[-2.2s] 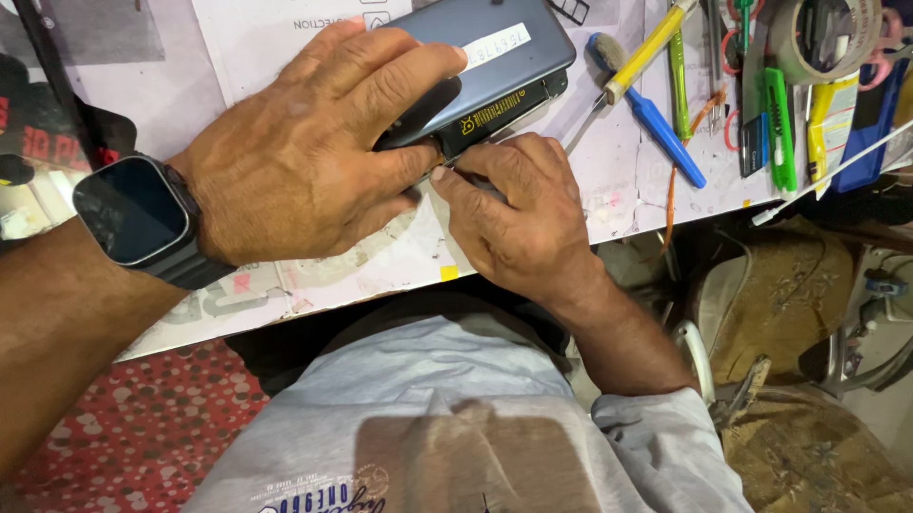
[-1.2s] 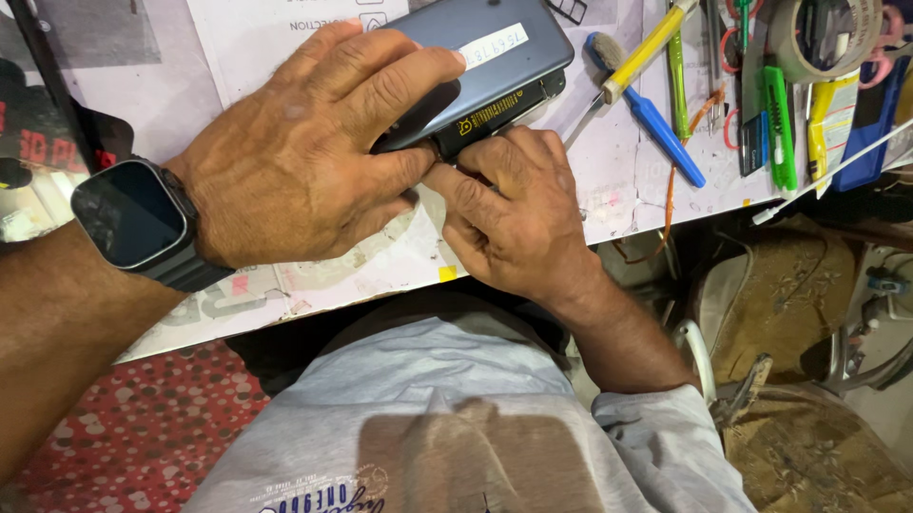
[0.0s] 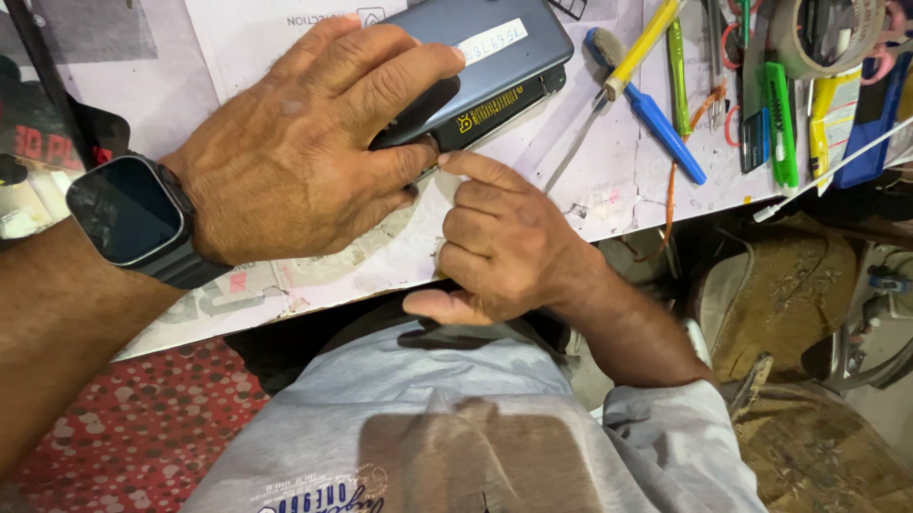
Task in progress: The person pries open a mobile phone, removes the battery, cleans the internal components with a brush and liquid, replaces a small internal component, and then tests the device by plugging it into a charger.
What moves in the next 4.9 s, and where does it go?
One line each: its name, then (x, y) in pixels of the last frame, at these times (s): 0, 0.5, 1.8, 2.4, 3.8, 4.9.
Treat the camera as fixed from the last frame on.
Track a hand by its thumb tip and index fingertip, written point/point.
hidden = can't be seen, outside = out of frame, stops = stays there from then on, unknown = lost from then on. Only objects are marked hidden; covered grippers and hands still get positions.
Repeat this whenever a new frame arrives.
right hand: (403, 298)/(469, 260) (404, 339)/(471, 266) (397, 347)/(472, 262) (394, 337)/(469, 260) (388, 344)/(476, 263) (518, 150)/(549, 96)

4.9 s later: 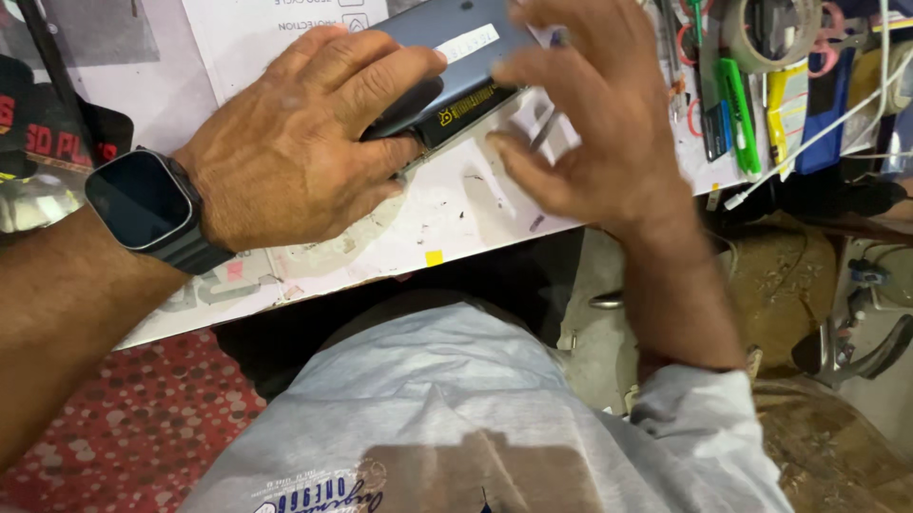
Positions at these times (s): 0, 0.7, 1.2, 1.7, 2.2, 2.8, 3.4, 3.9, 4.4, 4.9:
right hand: (492, 136)/(513, 80) (445, 136)/(419, 31) (460, 160)/(462, 150) (423, 212)/(415, 161) (417, 214)/(405, 153) (421, 211)/(409, 158) (415, 215)/(411, 158) (426, 198)/(432, 166) (429, 190)/(426, 167) (429, 190)/(420, 161)

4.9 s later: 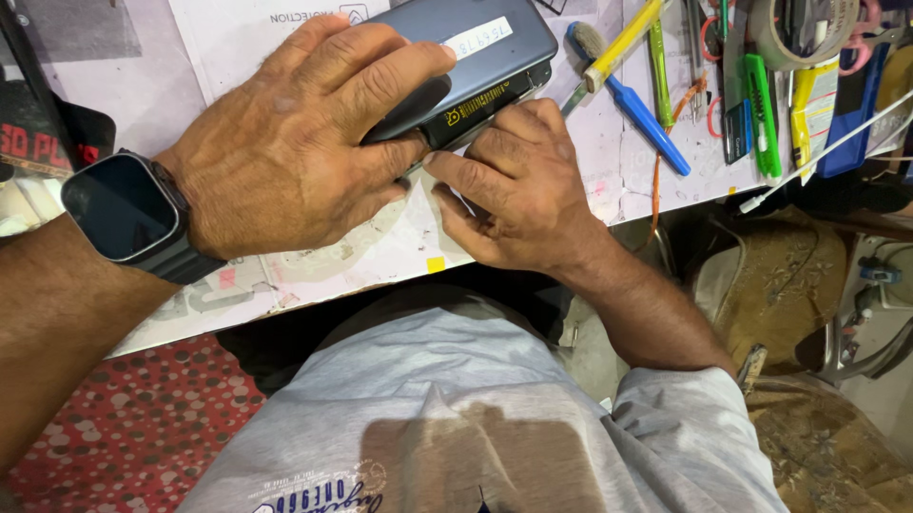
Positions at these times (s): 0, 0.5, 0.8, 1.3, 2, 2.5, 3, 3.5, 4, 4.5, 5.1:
blue-grey phone back cover with white sticker: (452, 58) (451, 59) (453, 56) (459, 59) (459, 104) (456, 97) (441, 98) (445, 93) (441, 101) stops
phone body with black battery: (456, 97) (456, 98) (457, 95) (451, 127) (460, 151) (452, 142) (438, 146) (453, 147) (451, 154) stops
left hand: (400, 207)/(419, 152) (401, 203)/(411, 158) (397, 202)/(410, 156) (395, 211)/(414, 164) (406, 213)/(441, 176) (388, 207)/(393, 168) (374, 204)/(407, 160) (390, 222)/(413, 180) (389, 231)/(411, 191) (398, 225)/(410, 193) (400, 217)/(413, 196)
right hand: (438, 192)/(430, 163) (432, 194)/(419, 164) (434, 191)/(417, 157) (470, 172)/(464, 124) (469, 151)/(415, 52) (487, 150)/(415, 29) (475, 155)/(463, 70) (406, 366)/(473, 297) (403, 371)/(478, 299) (405, 375)/(469, 290) (399, 380)/(462, 293)

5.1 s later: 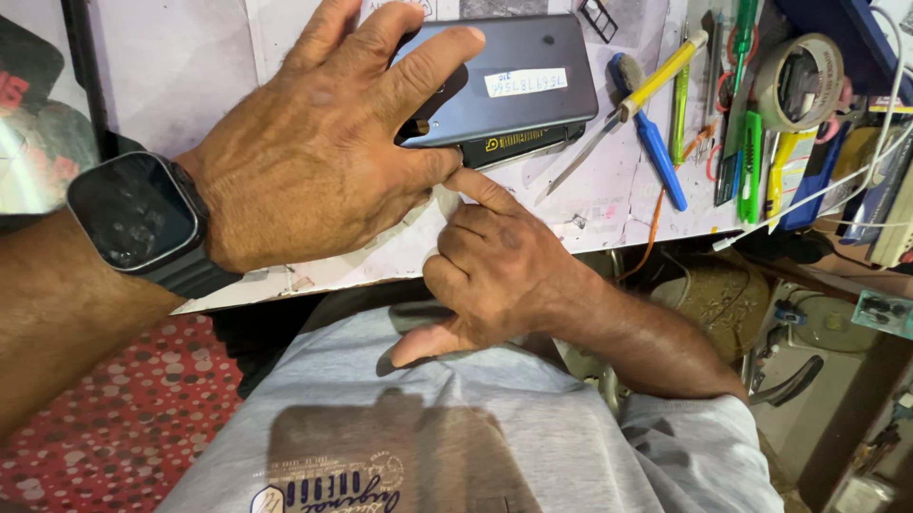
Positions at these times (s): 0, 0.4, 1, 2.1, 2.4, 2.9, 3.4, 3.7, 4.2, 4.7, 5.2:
blue-grey phone back cover with white sticker: (492, 81) (491, 82) (492, 77) (499, 77) (498, 78) (502, 79) (503, 81) (501, 85) (510, 113) (509, 99) (512, 21)
phone body with black battery: (492, 140) (491, 142) (492, 136) (500, 137) (502, 138) (511, 147) (510, 151) (513, 155) (544, 192) stops
left hand: (420, 192)/(438, 172) (418, 198)/(435, 176) (423, 203)/(446, 169) (429, 191)/(440, 168) (426, 202)/(449, 167) (436, 202)/(457, 170) (435, 204)/(463, 171) (434, 205)/(466, 174) (434, 223)/(504, 151) (429, 174)/(485, 63) (368, 145)/(386, 48)
right hand: (393, 367)/(472, 282) (396, 365)/(479, 285) (402, 352)/(492, 284) (389, 331)/(473, 274) (404, 326)/(495, 292) (525, 163)/(570, 109) (529, 148)/(536, 100) (541, 138)/(537, 85) (535, 163)/(532, 83) (547, 148)/(542, 76) (541, 102)/outside

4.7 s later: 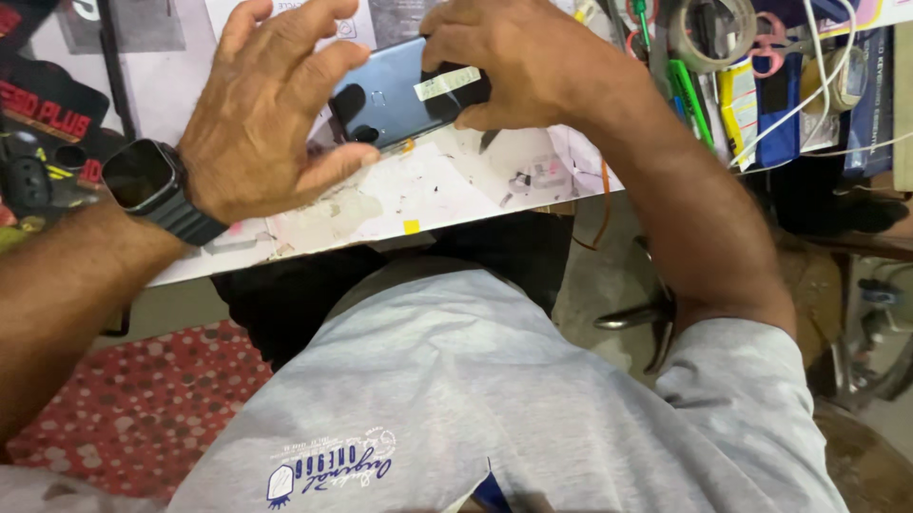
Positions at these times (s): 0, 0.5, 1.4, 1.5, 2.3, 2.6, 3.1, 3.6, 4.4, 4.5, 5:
blue-grey phone back cover with white sticker: (418, 90) (403, 36) (401, 70) (400, 67) (395, 62) (398, 49) (366, 75) (364, 107) (361, 108) (367, 109) (390, 133)
phone body with black battery: (424, 130) (424, 130) (409, 95) (408, 92) (389, 81) (386, 67) (327, 94) (309, 124) (331, 126) (339, 129) (378, 154)
left hand: (368, 158)/(359, 52) (291, 123)/(259, 38) (327, 219)/(314, 162) (338, 227)/(318, 178) (384, 210)/(384, 183) (383, 180)/(387, 147) (387, 142)/(367, 123) (379, 149)/(373, 115) (355, 131)/(375, 106) (361, 137)/(380, 118) (304, 106)/(314, 80)
right hand: (466, 123)/(432, 64) (451, 90)/outside (457, 105)/(425, 38) (454, 108)/(421, 36) (448, 104)/(410, 33) (448, 93)/(418, 23) (425, 134)/(403, 56) (410, 179)/(369, 80) (444, 119)/(425, 111) (453, 118)/(433, 121) (459, 148)/(462, 135)

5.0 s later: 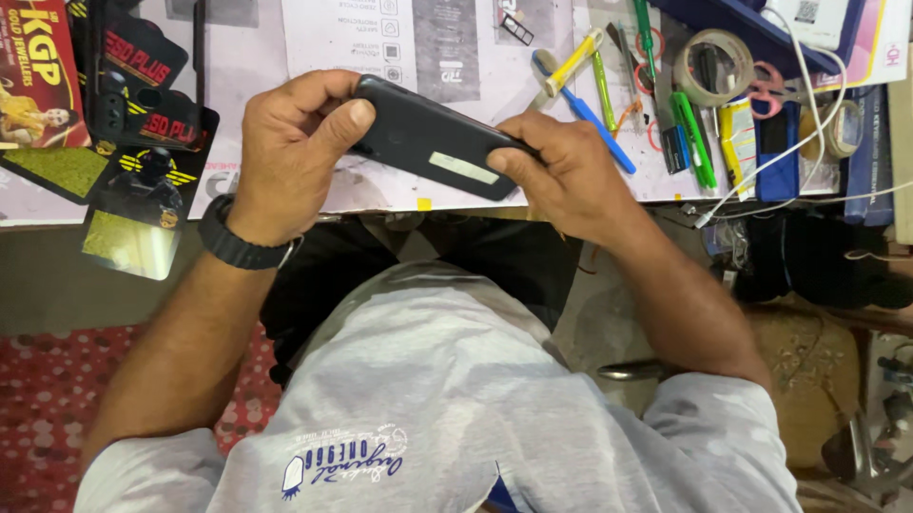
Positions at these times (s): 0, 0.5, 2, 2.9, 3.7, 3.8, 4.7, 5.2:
blue-grey phone back cover with white sticker: (435, 140) (426, 154) (399, 142) (409, 97) (439, 87) (441, 87) (434, 91) (417, 90)
phone body with black battery: (435, 137) (426, 153) (399, 150) (409, 101) (438, 93) (440, 93) (432, 101) (415, 104)
left hand: (369, 108)/(378, 91) (384, 164)/(381, 138) (352, 99)/(351, 103) (377, 116)/(372, 96) (410, 109)/(397, 99) (412, 110)/(399, 100) (425, 103)/(394, 106) (393, 107)/(386, 84)
right hand: (493, 158)/(495, 149) (478, 175)/(487, 156) (456, 165)/(445, 124) (456, 109)/(455, 79) (464, 99)/(469, 69) (464, 98)/(470, 67) (435, 107)/(445, 83) (440, 102)/(448, 79)

